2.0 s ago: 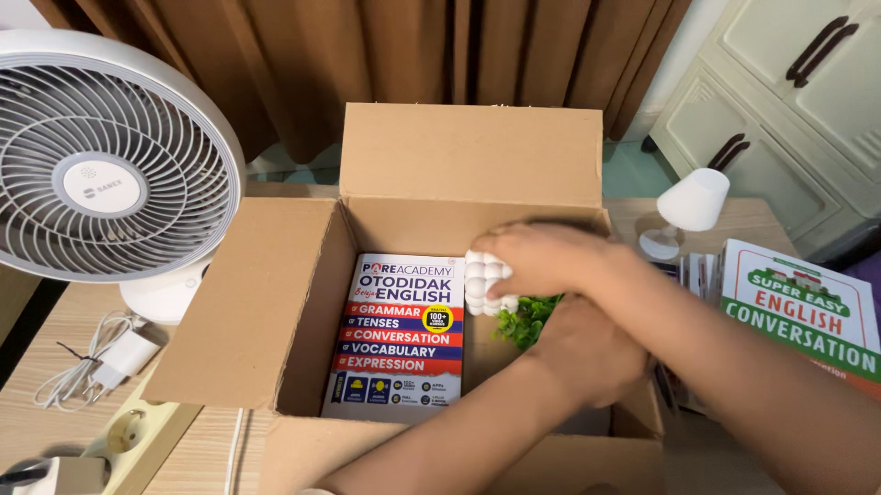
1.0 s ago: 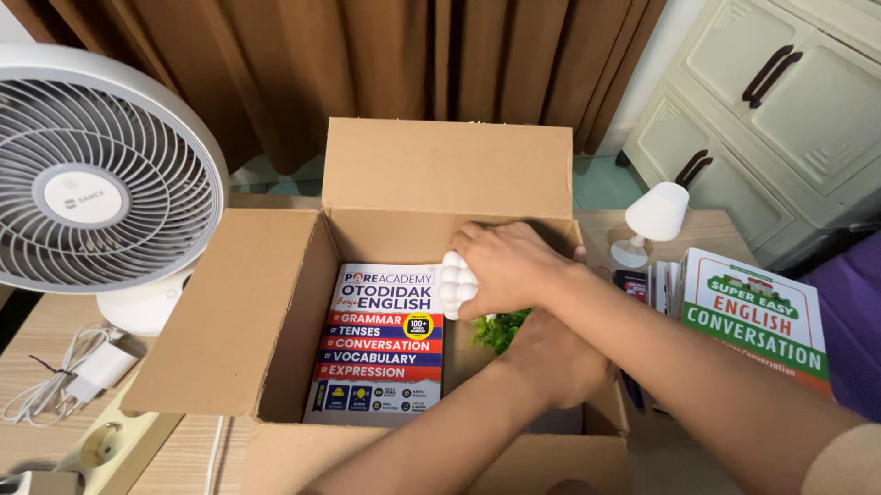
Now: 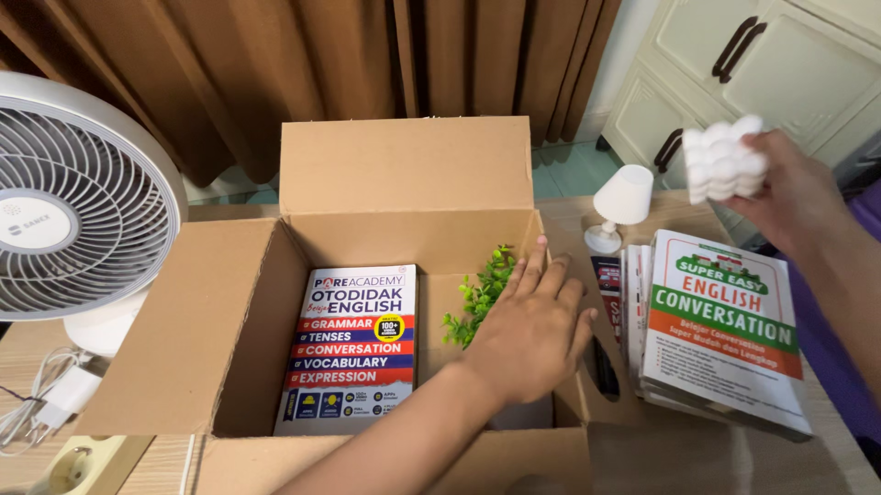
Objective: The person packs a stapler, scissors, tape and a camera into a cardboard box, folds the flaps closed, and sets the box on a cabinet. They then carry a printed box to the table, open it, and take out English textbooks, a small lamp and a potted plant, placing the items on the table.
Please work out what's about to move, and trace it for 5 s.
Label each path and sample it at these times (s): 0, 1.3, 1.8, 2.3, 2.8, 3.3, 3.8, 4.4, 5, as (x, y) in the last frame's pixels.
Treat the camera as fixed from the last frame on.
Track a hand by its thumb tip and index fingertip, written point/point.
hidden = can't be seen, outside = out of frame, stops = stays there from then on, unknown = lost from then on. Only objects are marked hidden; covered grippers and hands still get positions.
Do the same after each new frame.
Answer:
white bubble cube candle: (724, 159) (670, 215) stops
green plant in white pot: (485, 309) (485, 309) (466, 317) (469, 206) (596, 190) outside outside outside outside
left hand: (589, 316)/(572, 288) (596, 315)/(582, 300) (573, 385)/(562, 387) (516, 278)/(404, 207) (638, 264)/(557, 200) (705, 420)/(691, 336) (669, 431)/(663, 364) (685, 417)/(679, 361) (523, 318)/(520, 296)
right hand: (751, 139)/(733, 138) (553, 195)/(548, 168) (506, 326)/(478, 276) (532, 193)/(523, 177) (666, 200)/(658, 177) (849, 329)/outside (783, 395)/(876, 386) (835, 413)/outside (568, 308)/(589, 258)

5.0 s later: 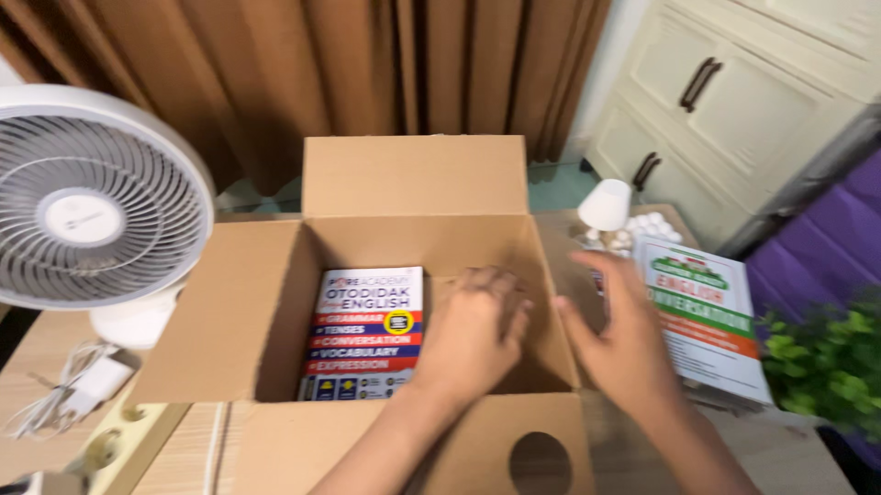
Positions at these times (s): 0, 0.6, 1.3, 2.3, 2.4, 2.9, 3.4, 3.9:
Otodidak English textbook: (366, 337) (369, 342) (374, 339) (575, 240) (613, 264) (692, 305) (680, 309) (669, 310)
left hand: (522, 309)/(519, 291) (372, 312)/(340, 289) (370, 304)/(329, 289) (526, 213)/(534, 238) (570, 229)/(571, 242) (657, 276)/(642, 281) (644, 287)/(626, 288) (657, 307)/(614, 278)
right hand: (561, 302)/(579, 258) (407, 301)/(424, 286) (417, 302)/(418, 301) (615, 228)/(605, 220) (650, 252)/(636, 255) (741, 303)/(776, 284) (738, 317)/(748, 310) (693, 342)/(700, 327)

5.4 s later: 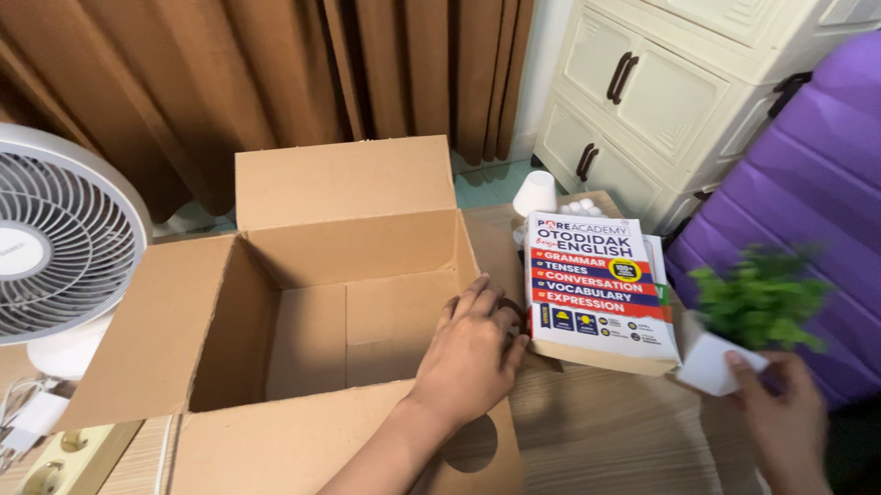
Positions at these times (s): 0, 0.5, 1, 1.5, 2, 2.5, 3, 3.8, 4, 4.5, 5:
green plant in white pot: (746, 323) (585, 169) (403, 290) (436, 321) stops
small white lamp: (534, 199) (534, 199) (534, 199) (534, 199) (534, 199) (534, 199) (533, 207) (385, 233) (372, 285) (401, 327) (409, 313)
left hand: (519, 342)/(512, 321) (488, 281)/(445, 234) (406, 316)/(399, 319) (451, 340)/(440, 352) (456, 363)/(423, 378) (419, 323)/(386, 338) (409, 243)/(412, 246) (389, 243)/(374, 195) (381, 275)/(379, 267) (401, 313)/(396, 326) (400, 310)/(412, 308)
right hand: (734, 360)/(753, 364) (603, 226)/(616, 210) (452, 275)/(463, 256) (482, 274)/(476, 267) (490, 273)/(483, 268) (523, 251)/(516, 241) (530, 206)/(537, 175) (396, 213)/(395, 175) (385, 235)/(400, 210) (421, 236)/(417, 216) (447, 226)/(434, 213)

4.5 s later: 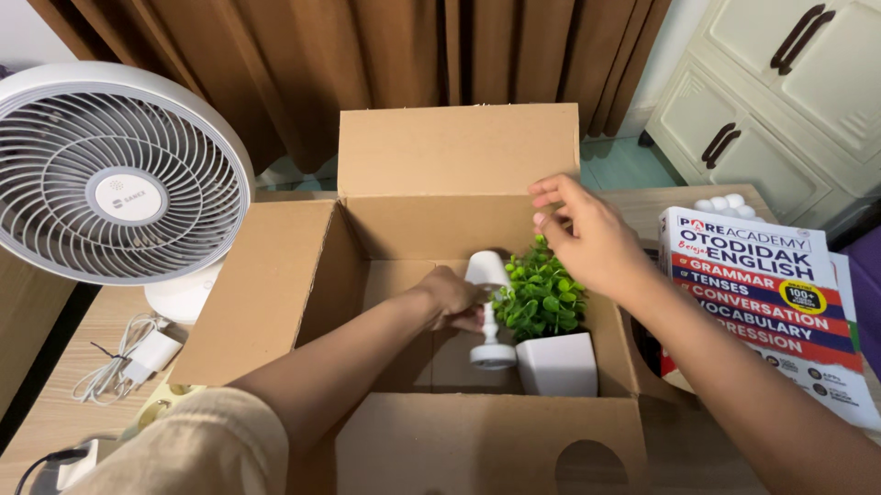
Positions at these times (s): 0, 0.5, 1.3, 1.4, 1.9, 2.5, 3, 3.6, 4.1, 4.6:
white bubble cube candle: (725, 206) (725, 206) (726, 210) (721, 206) (725, 193) (574, 111) (459, 252) (493, 273) (500, 260) (499, 264)
small white lamp: (489, 307) (497, 294) (478, 294) (476, 292) (473, 293) (472, 312) (397, 309) (433, 310) (478, 323) (499, 331)
left hand: (490, 292)/(482, 305) (487, 288)/(499, 287) (455, 278)/(460, 282) (454, 277)/(457, 282) (457, 276)/(460, 286) (487, 336)/(477, 348) (431, 325)/(421, 322) (457, 341)/(447, 288) (491, 375)/(480, 369) (517, 377)/(503, 383)
right hand: (538, 216)/(536, 192) (567, 207)/(552, 191) (737, 207)/(776, 189) (722, 211)/(769, 189) (721, 204)/(734, 195) (599, 112)/(591, 67) (472, 277)/(443, 216) (504, 296)/(464, 244) (510, 243)/(501, 220) (509, 265)/(496, 243)

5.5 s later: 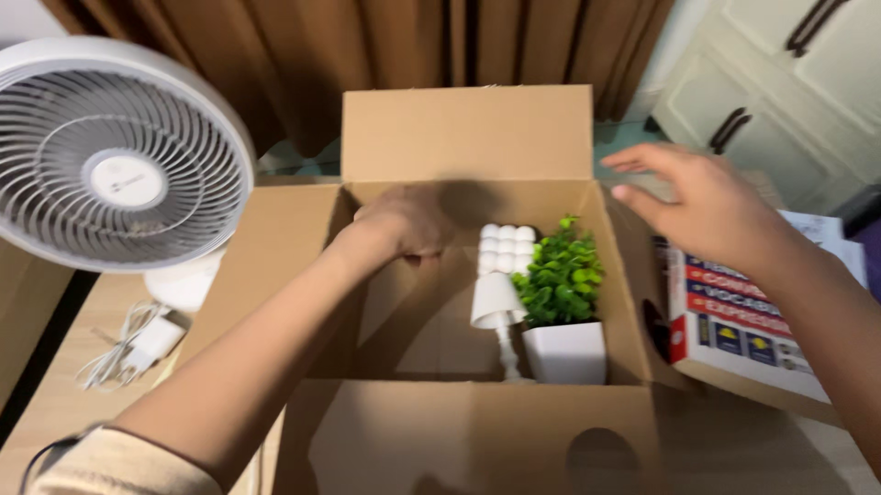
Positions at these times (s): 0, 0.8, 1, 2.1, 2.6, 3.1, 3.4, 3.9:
Otodidak English textbook: (754, 313) (796, 285) (800, 287) (599, 205) (431, 263) (402, 291) (403, 294) (391, 274)
left hand: (443, 236)/(433, 250) (735, 277)/(686, 260) (735, 281)/(700, 261) (529, 236)/(511, 225) (355, 287)/(357, 259) (326, 288)/(312, 252) stops
right hand: (617, 196)/(615, 167) (784, 295)/(859, 284) (791, 303)/(845, 293) (651, 238)/(630, 243) (498, 252)/(495, 261) (451, 282)/(454, 287) (445, 311)/(481, 285) (445, 310)/(455, 272)

